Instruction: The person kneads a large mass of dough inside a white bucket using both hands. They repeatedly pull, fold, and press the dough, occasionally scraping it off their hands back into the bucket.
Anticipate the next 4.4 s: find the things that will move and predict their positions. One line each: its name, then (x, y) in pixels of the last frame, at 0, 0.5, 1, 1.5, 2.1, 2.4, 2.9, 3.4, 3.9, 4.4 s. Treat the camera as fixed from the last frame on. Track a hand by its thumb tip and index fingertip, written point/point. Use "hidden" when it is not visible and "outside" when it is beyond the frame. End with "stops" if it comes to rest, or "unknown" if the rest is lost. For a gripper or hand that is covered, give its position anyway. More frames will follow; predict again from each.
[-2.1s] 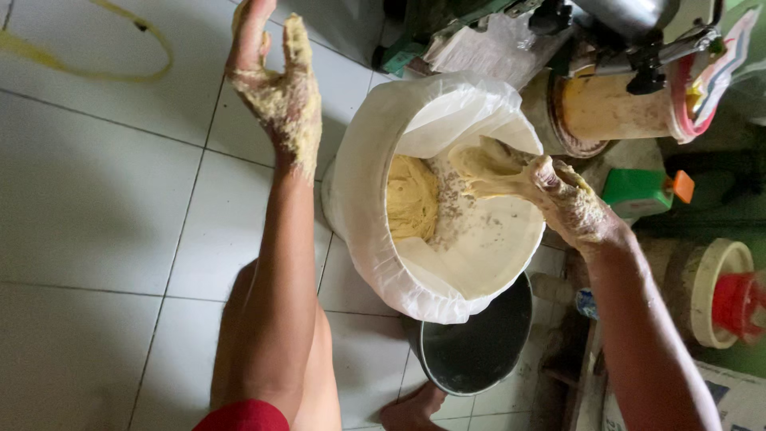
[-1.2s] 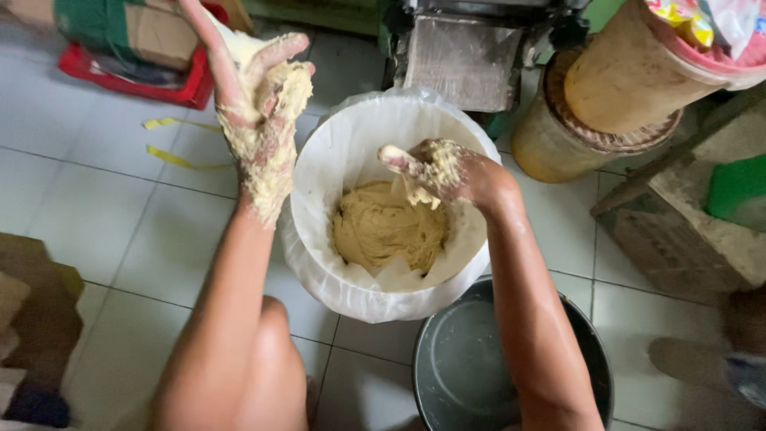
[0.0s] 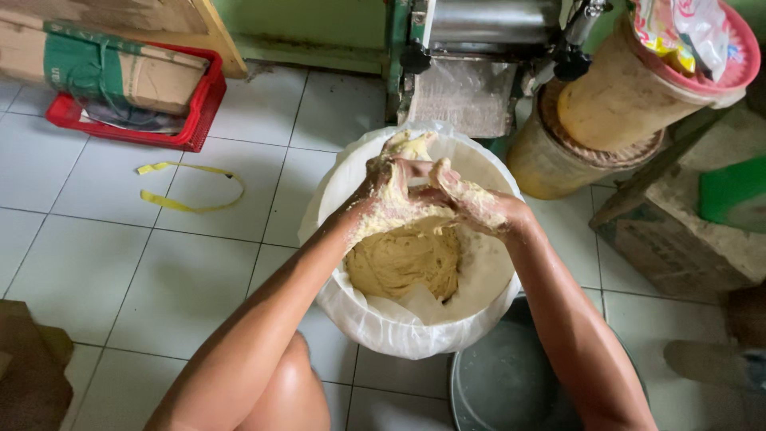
sticky yellow dough clump: (425, 220) (436, 212) (436, 213) (439, 208) (446, 201) (448, 203) (448, 194) (438, 211) (441, 212) (449, 213)
left hand: (428, 195)/(433, 164) (433, 193)/(440, 147) (426, 189)/(431, 154) (410, 182)/(424, 176) (423, 185)/(427, 188) (421, 186)/(418, 184) (418, 180)/(413, 169) (437, 191)/(439, 176) (434, 192)/(444, 152) (423, 196)/(432, 174)
right hand: (445, 173)/(414, 172) (431, 172)/(410, 181) (432, 171)/(408, 195) (443, 165)/(409, 184) (466, 147)/(432, 170) (478, 144)/(431, 168) (502, 130)/(434, 156) (454, 157)/(419, 166) (452, 168)/(415, 165) (473, 189)/(428, 180)

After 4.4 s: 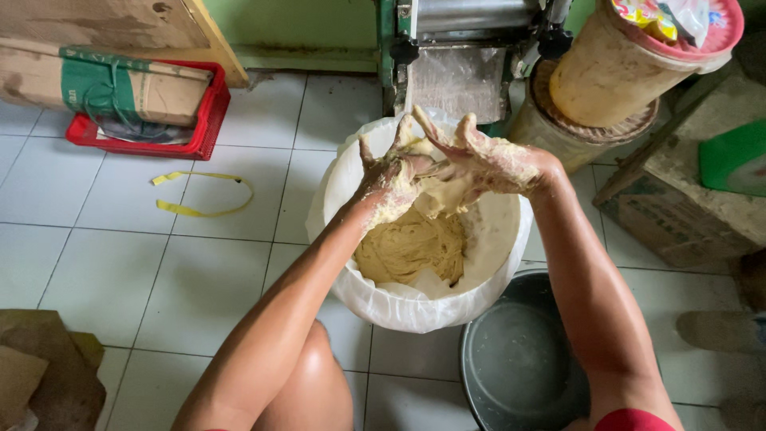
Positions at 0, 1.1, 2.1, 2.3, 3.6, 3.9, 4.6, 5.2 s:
sticky yellow dough clump: (444, 194) (439, 190) (438, 194) (438, 200) (420, 201) (407, 217) hidden hidden
left hand: (419, 181)/(427, 161) (440, 175)/(440, 158) (438, 181)/(451, 175) (431, 185)/(449, 172) (409, 185)/(413, 182) (420, 190)/(418, 167) (436, 187)/(439, 163) (380, 119)/(415, 108)
right hand: (461, 164)/(421, 163) (469, 161)/(429, 112) (460, 190)/(409, 145) (461, 186)/(411, 148) (481, 159)/(429, 103) (469, 146)/(430, 103) (521, 82)/(466, 67) (469, 151)/(457, 85)

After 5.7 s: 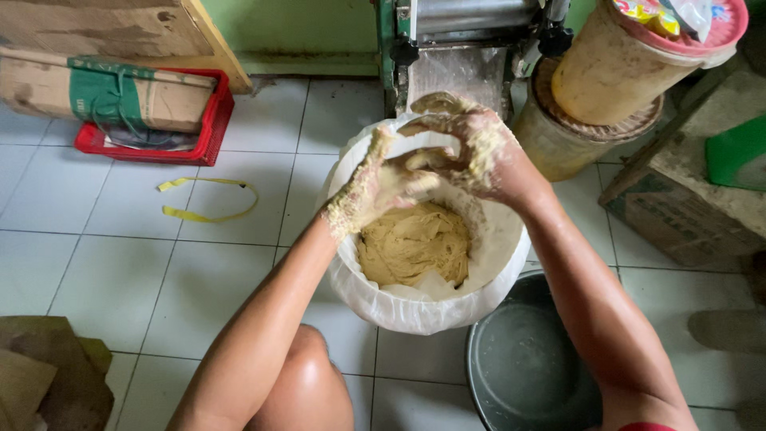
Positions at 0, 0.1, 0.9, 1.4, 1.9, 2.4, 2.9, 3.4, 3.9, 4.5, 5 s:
left hand: (379, 128)/(430, 139) (387, 135)/(433, 143) (319, 51)/(369, 24) (479, 157)/(467, 129) (488, 171)/(476, 135) (472, 155)/(476, 134) (442, 138)/(452, 125) (298, 74)/(326, 44) (287, 88)/(320, 48) (292, 88)/(328, 44) (296, 77)/(382, 48)
right hand: (414, 166)/(409, 135) (414, 158)/(411, 116) (408, 181)/(390, 170) (522, 53)/(529, 25) (492, 63)/(520, 24) (469, 71)/(508, 25) (458, 87)/(492, 34) (405, 197)/(391, 180) (359, 223)/(348, 204) (373, 207)/(367, 179) (377, 200)/(366, 184)

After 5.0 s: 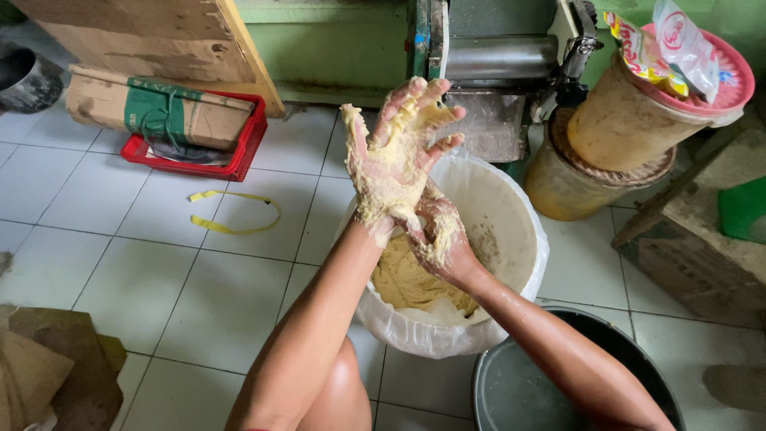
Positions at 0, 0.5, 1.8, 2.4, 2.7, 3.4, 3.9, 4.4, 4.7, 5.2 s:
left hand: (342, 108)/(419, 88) (343, 116)/(435, 90) (406, 142)/(476, 119) (426, 145)/(485, 128) (433, 150)/(491, 135) (434, 147)/(477, 110) (450, 146)/(449, 105) (474, 214)/(480, 150) (479, 203)/(484, 156) (456, 194)/(460, 156)
right hand: (402, 220)/(392, 205) (409, 204)/(410, 211) (433, 187)/(447, 201) (437, 187)/(456, 197) (443, 180)/(460, 189) (463, 166)/(486, 167) (491, 131)/(509, 142) (467, 162)/(522, 99) (481, 154)/(507, 93) (444, 172)/(400, 149)

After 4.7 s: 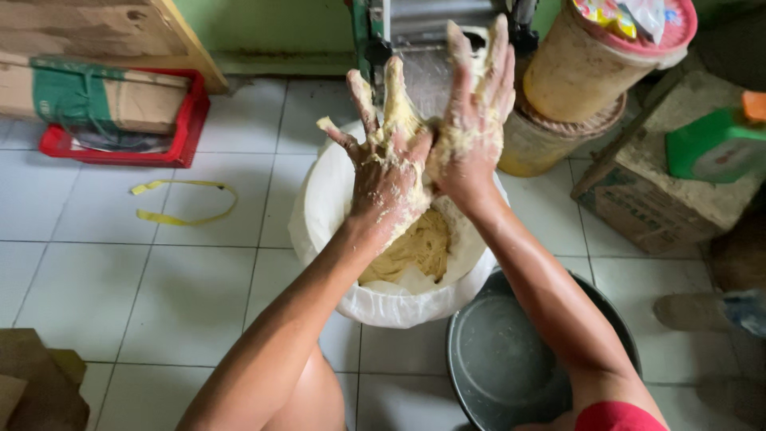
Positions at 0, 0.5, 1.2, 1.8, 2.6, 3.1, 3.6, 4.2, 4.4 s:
left hand: (437, 165)/(438, 113) (414, 158)/(414, 117) (400, 163)/(400, 127) (344, 92)/(398, 78) (326, 105)/(387, 71) (309, 95)/(358, 52) (338, 101)/(390, 74) (328, 105)/(382, 77) (354, 109)/(370, 72)
right hand: (435, 111)/(456, 37) (396, 135)/(343, 112) (397, 153)/(412, 79) (460, 143)/(429, 104) (409, 199)/(376, 151) (423, 203)/(369, 147) (449, 149)/(406, 108) (391, 189)/(374, 139) (390, 200)/(376, 145)

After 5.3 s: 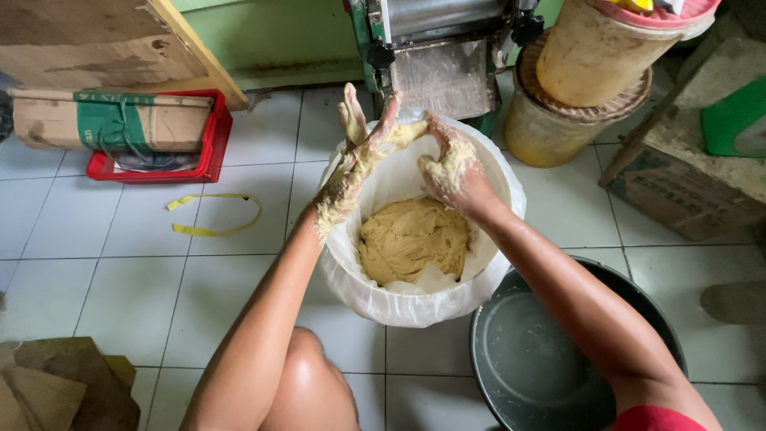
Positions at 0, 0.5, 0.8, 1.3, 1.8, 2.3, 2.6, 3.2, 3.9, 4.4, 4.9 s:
left hand: (359, 124)/(383, 95) (356, 122)/(414, 112) (360, 127)/(407, 108) (384, 132)/(391, 95) (391, 146)/(379, 93) (384, 134)/(340, 82) (382, 126)/(339, 81) (393, 156)/(381, 133) (415, 163)/(424, 140) (415, 188)/(411, 150) (423, 185)/(395, 118)
right hand: (426, 160)/(423, 118) (423, 167)/(423, 110) (419, 171)/(422, 108) (407, 185)/(406, 119) (399, 208)/(383, 137) (397, 219)/(366, 156) (397, 227)/(358, 171) (445, 200)/(421, 186) (435, 205)/(423, 175) (476, 178)/(431, 142) (488, 146)/(486, 147)

